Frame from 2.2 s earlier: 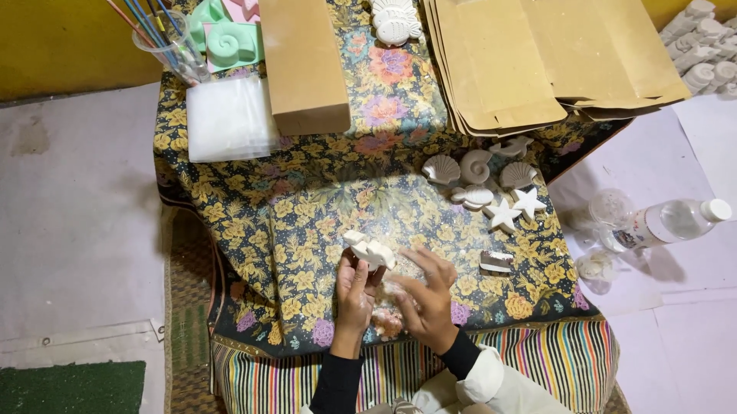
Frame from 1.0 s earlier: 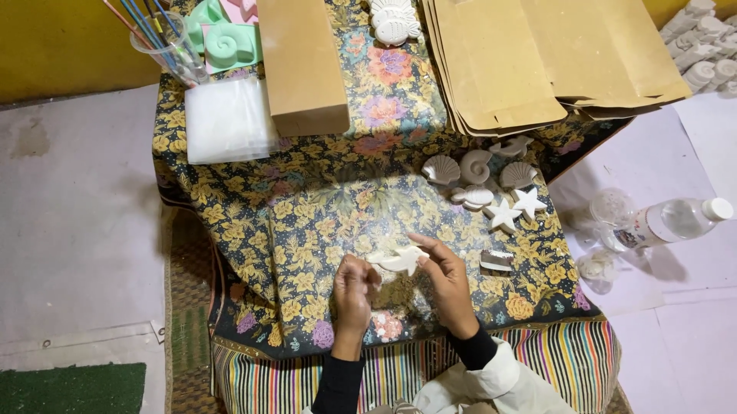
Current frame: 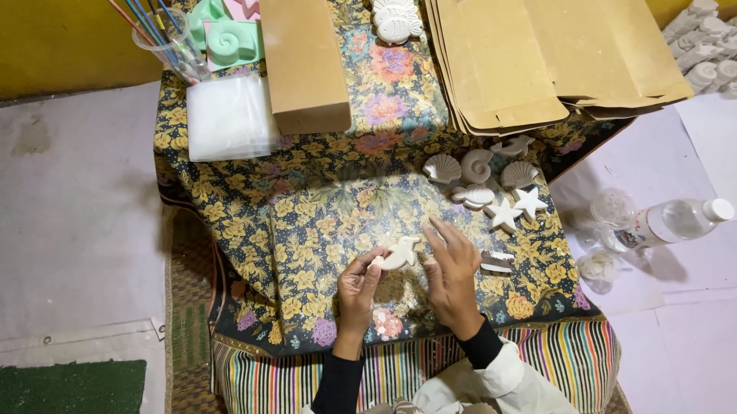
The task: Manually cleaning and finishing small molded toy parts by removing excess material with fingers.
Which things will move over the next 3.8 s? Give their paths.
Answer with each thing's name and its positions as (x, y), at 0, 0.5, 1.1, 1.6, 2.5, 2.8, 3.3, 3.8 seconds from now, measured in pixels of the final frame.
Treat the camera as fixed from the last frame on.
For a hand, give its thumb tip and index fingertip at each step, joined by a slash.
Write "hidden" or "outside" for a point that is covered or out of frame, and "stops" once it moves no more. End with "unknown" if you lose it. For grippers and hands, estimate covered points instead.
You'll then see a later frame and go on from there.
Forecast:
white plaster dolphin figure: (398, 255) (385, 256) (382, 254) (383, 253) (384, 261) (386, 256) stops
left hand: (377, 264)/(382, 249) (359, 263)/(371, 252) (360, 264)/(364, 250) (360, 265)/(363, 250) (357, 265)/(369, 257) (356, 262)/(367, 253) (367, 263)/(377, 256) (363, 260)/(371, 253)
right hand: (428, 260)/(417, 226) (405, 284)/(391, 245) (393, 284)/(385, 255) (433, 266)/(425, 279) (406, 289)/(389, 247) (414, 258)/(403, 247) (402, 246)/(402, 247) (438, 234)/(417, 227)

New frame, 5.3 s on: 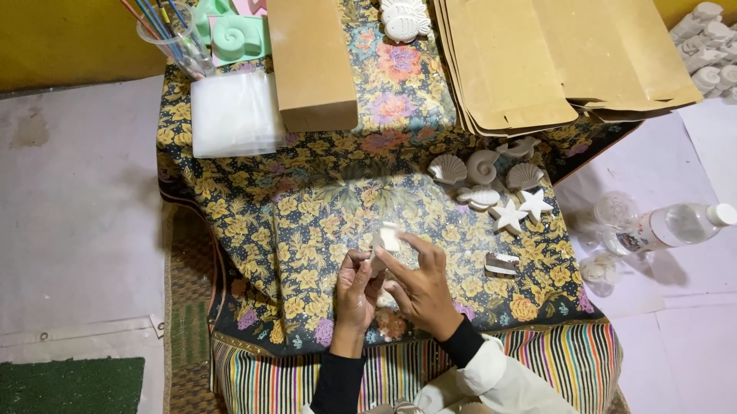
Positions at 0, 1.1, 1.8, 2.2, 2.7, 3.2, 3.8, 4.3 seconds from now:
white plaster dolphin figure: (383, 246) (387, 252) (392, 256) (392, 255) (385, 248) (380, 245) (433, 247) (408, 263)
left hand: (364, 264)/(365, 261) (379, 264)/(373, 265) (376, 264)/(382, 262) (368, 262)/(382, 260) (362, 260)/(370, 256) (360, 258)/(369, 255) (364, 254)/(371, 264) (360, 252)/(371, 245)
right hand: (387, 287)/(374, 250) (391, 266)/(385, 239) (405, 265)/(393, 244) (399, 269)/(399, 236) (389, 285)/(379, 252) (385, 300)/(376, 278) (416, 257)/(418, 238) (403, 273)/(418, 237)

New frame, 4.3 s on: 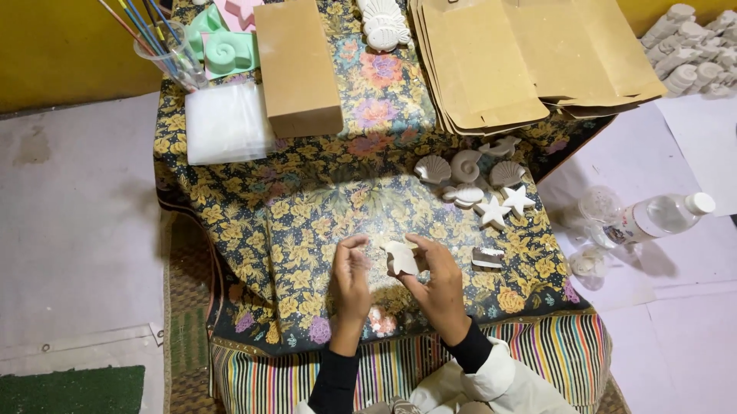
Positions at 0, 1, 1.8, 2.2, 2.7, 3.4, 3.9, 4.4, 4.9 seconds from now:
white plaster dolphin figure: (401, 258) (378, 268) (395, 280) (392, 280) (397, 272) (399, 271) (395, 285) (396, 291) (399, 302)
left hand: (354, 248)/(365, 242) (385, 286)/(370, 250) (373, 287)/(392, 272) (375, 292)/(386, 269) (406, 292)/(384, 267) (388, 271)/(386, 258) (398, 302)/(377, 247) (400, 301)/(370, 269) (351, 275)/(358, 279)
right hand: (396, 267)/(409, 233) (395, 297)/(376, 272) (419, 282)/(396, 268) (414, 282)/(395, 256) (404, 282)/(397, 256) (410, 283)/(401, 256) (411, 282)/(394, 275) (411, 281)/(392, 282) (411, 288)/(392, 292)

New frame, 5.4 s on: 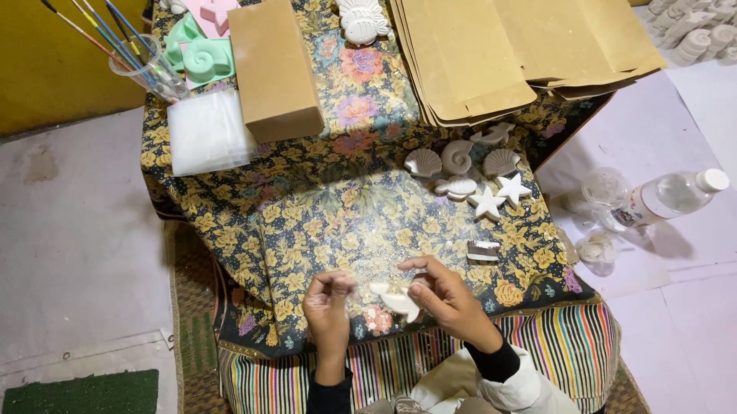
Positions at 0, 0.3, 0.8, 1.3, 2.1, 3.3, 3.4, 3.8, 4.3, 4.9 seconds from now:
white plaster dolphin figure: (397, 301) (392, 285) (369, 270) (384, 278) (391, 282) (397, 294) (397, 292) (393, 300) (395, 296) (396, 292)
left hand: (344, 279)/(347, 276) (391, 298)/(390, 271) (363, 281)/(363, 270) (385, 295)/(380, 276) (377, 291)/(374, 271) (340, 289)/(343, 291) (325, 290)/(342, 306) (382, 310)/(378, 292) (398, 316)/(377, 280) (386, 304)/(397, 284)
right hand: (410, 287)/(397, 266) (405, 285)/(395, 264) (412, 278)/(416, 281) (395, 299)/(394, 269) (404, 302)/(403, 261) (397, 309)/(399, 279) (399, 306)/(399, 276) (401, 317)/(397, 277) (400, 314)/(401, 270) (401, 307)/(402, 272)

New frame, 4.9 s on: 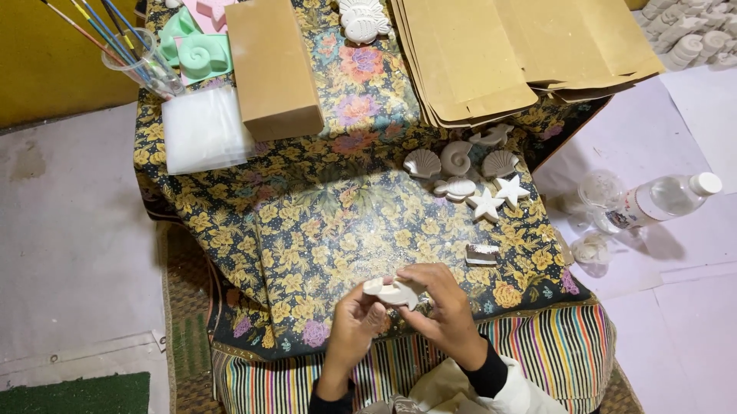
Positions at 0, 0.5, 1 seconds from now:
white plaster dolphin figure: (393, 292) (378, 288) (376, 279)
left hand: (382, 305)/(394, 285) (395, 300)/(386, 289) (377, 290)/(376, 278)

